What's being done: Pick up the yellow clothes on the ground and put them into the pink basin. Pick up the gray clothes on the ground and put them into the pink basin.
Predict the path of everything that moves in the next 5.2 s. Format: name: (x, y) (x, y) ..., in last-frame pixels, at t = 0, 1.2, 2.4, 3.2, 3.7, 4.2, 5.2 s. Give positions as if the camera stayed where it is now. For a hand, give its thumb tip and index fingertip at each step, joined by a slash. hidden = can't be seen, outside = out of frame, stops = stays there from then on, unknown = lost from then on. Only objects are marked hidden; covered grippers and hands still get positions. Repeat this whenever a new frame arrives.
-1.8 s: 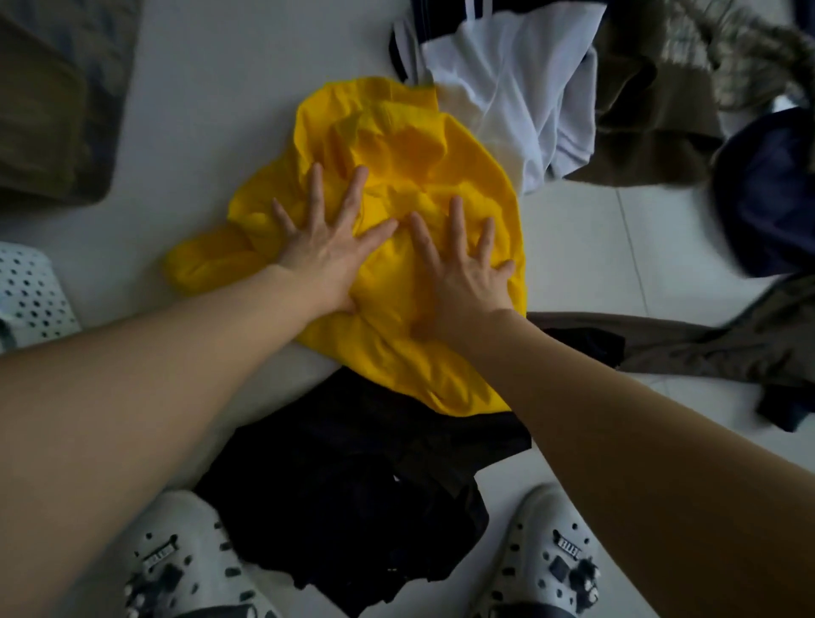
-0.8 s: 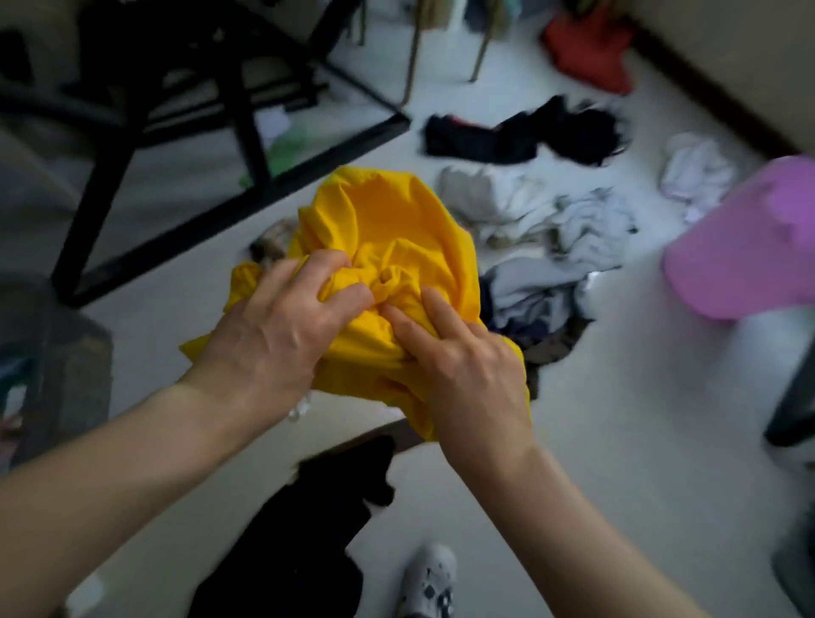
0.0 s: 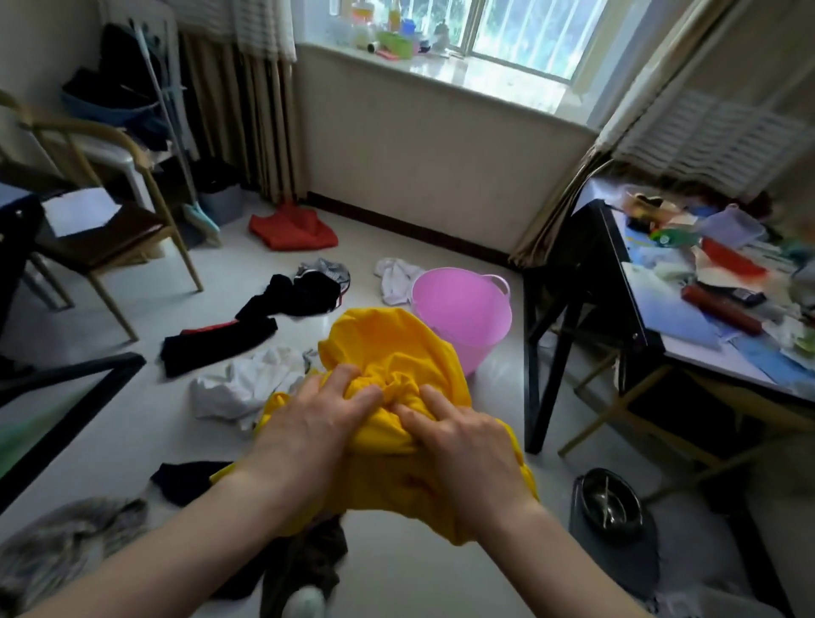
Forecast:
yellow garment: (388, 414) (498, 275) (438, 324) stops
light gray garment: (341, 361) (341, 361) (341, 361) (341, 361) (347, 370) (359, 352) (453, 314)
left hand: (360, 434)/(389, 392) (504, 234)/(511, 216) (425, 301)/(411, 282) (352, 381)/(333, 355) (340, 373)/(340, 370) (352, 340)/(352, 326) (458, 285)/(452, 269)
right hand: (415, 482)/(398, 419) (529, 232)/(523, 223) (440, 292)/(423, 284) (362, 374)/(344, 347) (356, 368)/(356, 369) (376, 332)/(375, 323) (475, 279)/(461, 259)

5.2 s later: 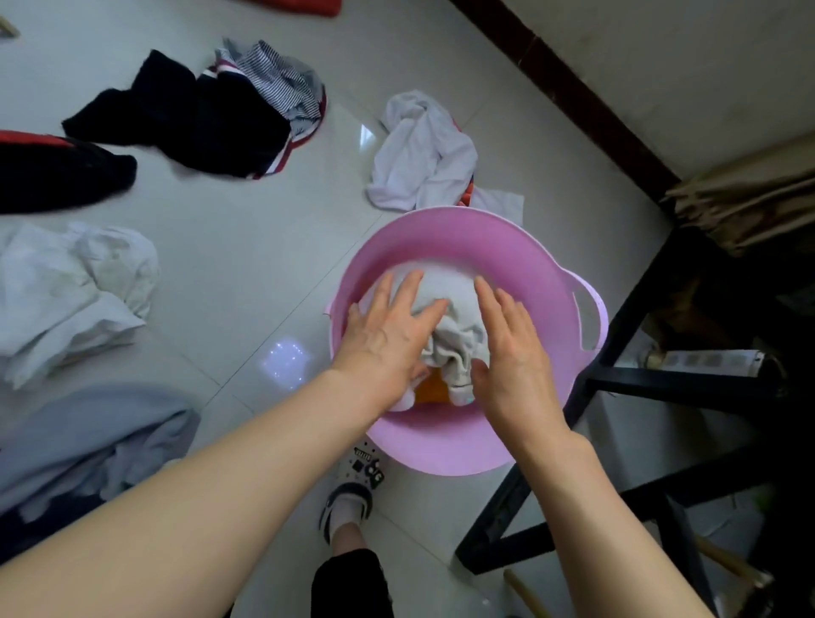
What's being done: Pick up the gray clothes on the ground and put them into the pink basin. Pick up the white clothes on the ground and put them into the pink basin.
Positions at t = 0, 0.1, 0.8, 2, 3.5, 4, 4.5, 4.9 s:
light gray garment: (446, 325) (412, 362) (412, 362) (412, 362) (412, 362) (412, 362) hidden hidden
blue-gray and navy clothes bundle: (89, 459) (89, 459) (89, 459) (159, 427) (236, 175) (512, 263) (409, 375) (409, 375)
left hand: (428, 361)/(444, 293) (405, 364)/(418, 291) (83, 469)/(42, 421) (65, 471)/(66, 448) unknown
right hand: (489, 363)/(483, 279) (463, 363)/(460, 275) (88, 454)/(62, 386) (102, 445)/(101, 442) unknown

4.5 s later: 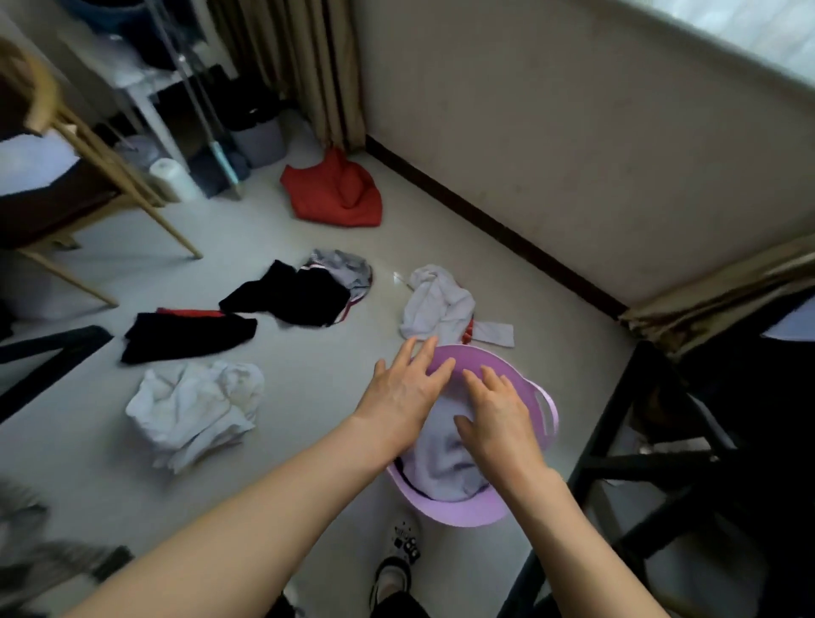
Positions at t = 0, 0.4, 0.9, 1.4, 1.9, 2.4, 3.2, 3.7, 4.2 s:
white garment with elastic waistband: (195, 408) (195, 408) (195, 408) (195, 408) (181, 405) (182, 366) (331, 298) (437, 385) (363, 314)
left hand: (416, 402)/(449, 349) (185, 393)/(195, 335) (105, 367)/(106, 333) (181, 432)/(169, 391) (181, 425)/(190, 406) (179, 391)/(193, 370) (337, 313)/(347, 318) (426, 408)/(453, 400) (350, 338)/(368, 301)
right hand: (462, 411)/(466, 363) (246, 390)/(243, 340) (147, 354)/(124, 328) (196, 415)/(177, 386) (211, 408)/(200, 402) (221, 376)/(213, 373) (376, 347)/(372, 332) (465, 435)/(464, 411) (349, 343)/(369, 314)

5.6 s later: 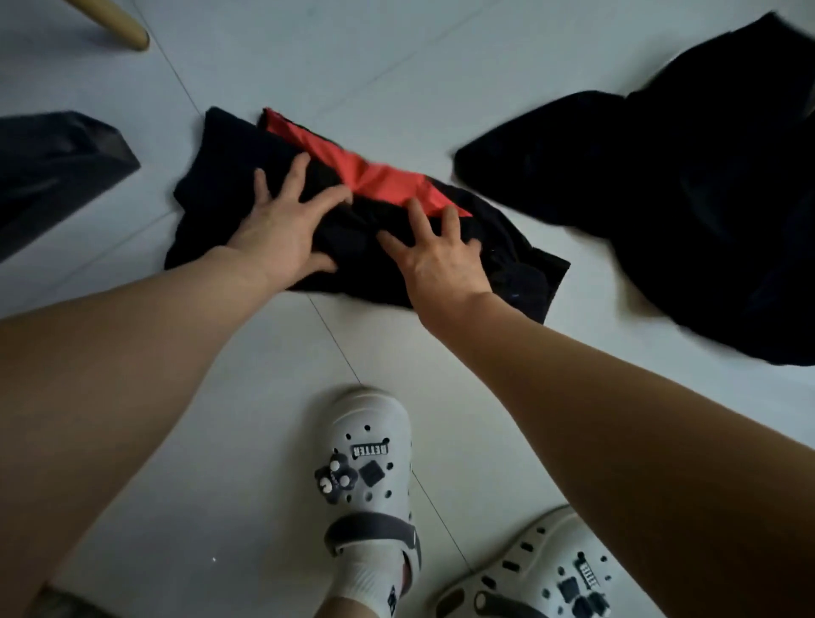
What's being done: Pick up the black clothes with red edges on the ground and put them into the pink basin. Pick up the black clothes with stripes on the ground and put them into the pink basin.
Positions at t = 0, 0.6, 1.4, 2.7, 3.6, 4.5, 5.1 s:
black garment with red edge: (363, 223) (783, 156) hidden hidden hidden hidden hidden
black garment with stripes: (694, 191) (694, 191) (694, 191) (694, 191) (699, 219) outside outside
left hand: (328, 271)/(345, 209) outside unknown
right hand: (425, 286)/(388, 232) outside unknown

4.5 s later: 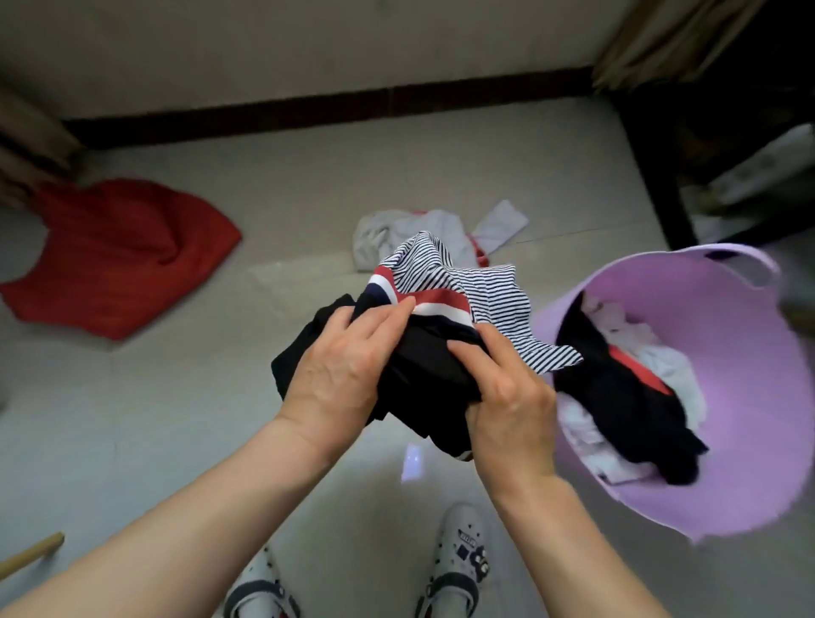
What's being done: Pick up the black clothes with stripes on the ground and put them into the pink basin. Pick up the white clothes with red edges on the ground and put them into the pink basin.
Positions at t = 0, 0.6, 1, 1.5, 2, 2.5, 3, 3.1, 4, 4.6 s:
black garment with stripes: (427, 344) (706, 380) (627, 385) (643, 396) stops
white garment with red trim: (427, 233) (427, 233) (427, 233) (427, 233) (427, 233) (427, 271) (442, 244) (451, 228) (773, 325) (651, 388)
left hand: (370, 361)/(402, 300) outside (729, 376)/(789, 320) (510, 210)/(557, 156) (429, 243)/(450, 186) (412, 263)/(428, 241) (427, 219)/(443, 211) (436, 199)/(453, 193) outside outside
right hand: (474, 381)/(451, 343) outside outside (541, 236)/(582, 150) (449, 250)/(469, 194) (445, 278)/(449, 244) (476, 227)/(467, 216) (489, 208)/(480, 196) outside outside

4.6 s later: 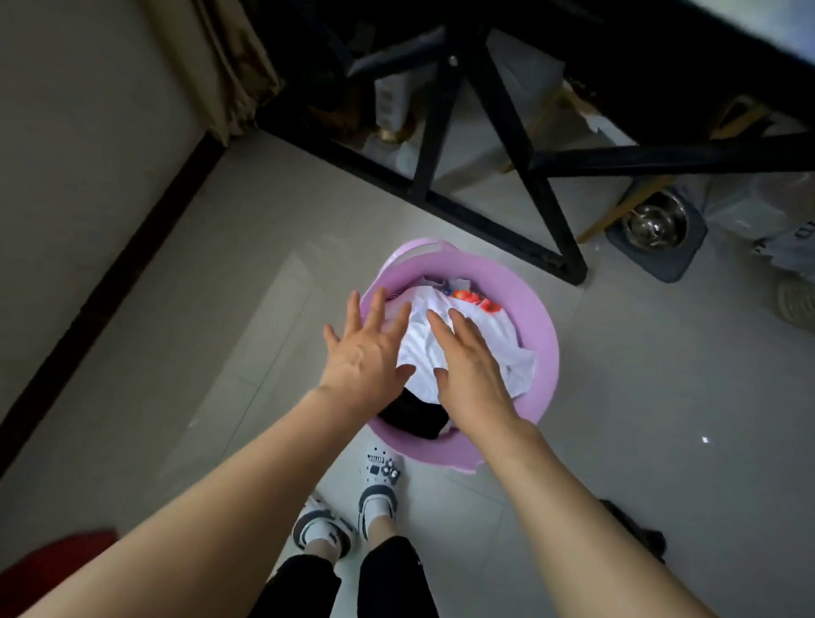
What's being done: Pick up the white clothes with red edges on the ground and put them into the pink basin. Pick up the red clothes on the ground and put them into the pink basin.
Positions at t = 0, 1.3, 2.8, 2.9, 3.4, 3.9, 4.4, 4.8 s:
red quilted jacket: (51, 567) (51, 567) outside outside outside outside (156, 534) (465, 407)
left hand: (412, 361)/(405, 297) outside outside outside outside unknown
right hand: (443, 369)/(434, 308) outside outside outside outside unknown

